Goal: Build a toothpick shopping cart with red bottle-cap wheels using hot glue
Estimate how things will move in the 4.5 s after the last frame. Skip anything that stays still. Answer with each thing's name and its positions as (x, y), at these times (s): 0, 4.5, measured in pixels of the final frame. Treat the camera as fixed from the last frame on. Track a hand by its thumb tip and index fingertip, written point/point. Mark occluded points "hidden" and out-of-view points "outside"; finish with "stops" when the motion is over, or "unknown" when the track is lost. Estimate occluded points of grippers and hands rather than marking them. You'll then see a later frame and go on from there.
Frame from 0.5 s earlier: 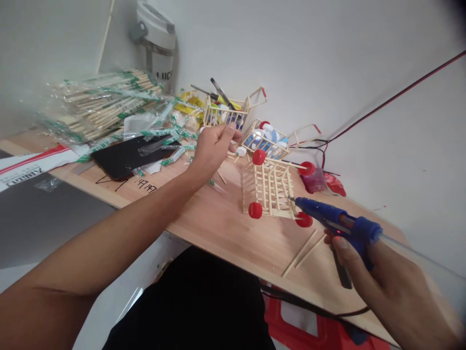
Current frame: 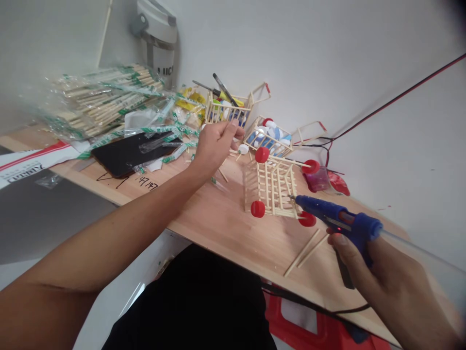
blue hot glue gun: (343, 221) (354, 208)
left hand: (241, 116)/(245, 135) (241, 95)/(244, 105)
right hand: (334, 238)/(357, 269) (354, 216)/(343, 235)

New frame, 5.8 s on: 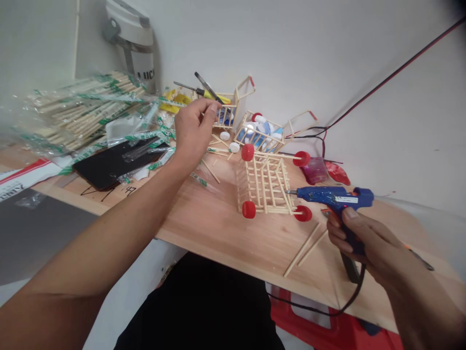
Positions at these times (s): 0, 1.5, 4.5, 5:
blue hot glue gun: (340, 200) (346, 198) (363, 207) (378, 229)
right hand: (339, 209)/(335, 230) (343, 208)/(347, 232) (369, 219)/(350, 241) (366, 240)/(341, 247)

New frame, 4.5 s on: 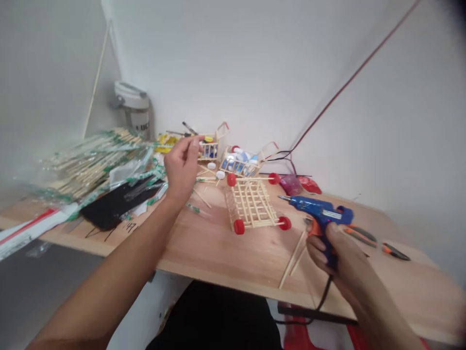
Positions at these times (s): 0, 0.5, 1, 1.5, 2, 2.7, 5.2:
blue hot glue gun: (323, 213) (333, 228) (336, 240) (340, 255) (340, 252) (325, 264) (306, 212)
right hand: (327, 221)/(322, 243) (325, 239)/(315, 249) unknown

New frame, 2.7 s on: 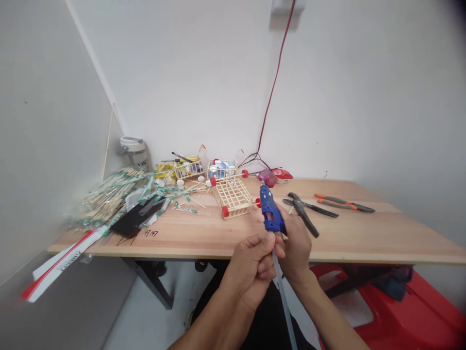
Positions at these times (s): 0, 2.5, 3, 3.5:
blue hot glue gun: (271, 211) (267, 189) (261, 191) (262, 192)
left hand: (281, 235)/(280, 241) (193, 163)/(200, 172) stops
right hand: (275, 225)/(276, 202) (263, 195)/(277, 209) (259, 196)/(274, 209) (258, 198)/(274, 211)

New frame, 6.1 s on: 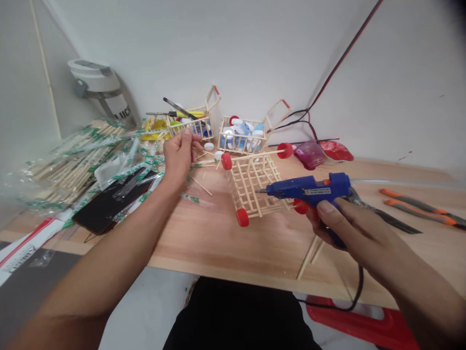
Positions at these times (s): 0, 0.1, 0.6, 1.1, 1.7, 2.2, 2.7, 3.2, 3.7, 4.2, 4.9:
blue hot glue gun: (315, 192) (315, 191) (310, 190) (310, 190) (308, 191) (341, 188) (334, 188) (334, 186) (332, 185) (332, 185) (337, 187)
right hand: (324, 197)/(333, 232) (318, 201)/(329, 232) (314, 202)/(331, 230) (315, 200)/(331, 228) (314, 202)/(330, 229) (344, 202)/(352, 229) (340, 198)/(358, 227) (338, 196)/(354, 225) (336, 196)/(354, 224) (330, 196)/(349, 221) (337, 200)/(357, 228)

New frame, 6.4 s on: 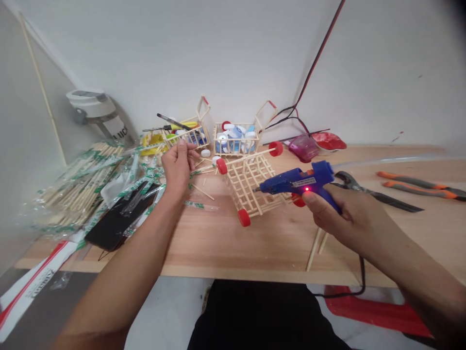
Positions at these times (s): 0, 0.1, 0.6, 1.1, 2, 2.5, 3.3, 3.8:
blue hot glue gun: (301, 182) (299, 181) outside outside outside (462, 178) stops
left hand: (184, 134)/(197, 147) (184, 135)/(196, 147) (181, 136)/(194, 145) (182, 139)/(192, 146) (184, 138)/(194, 146) (214, 159)/(215, 161) (229, 180)/(230, 176) (235, 178)/(237, 169)
right hand: (303, 193)/(327, 216) (303, 194)/(326, 216) (402, 186)/(374, 196) outside unknown

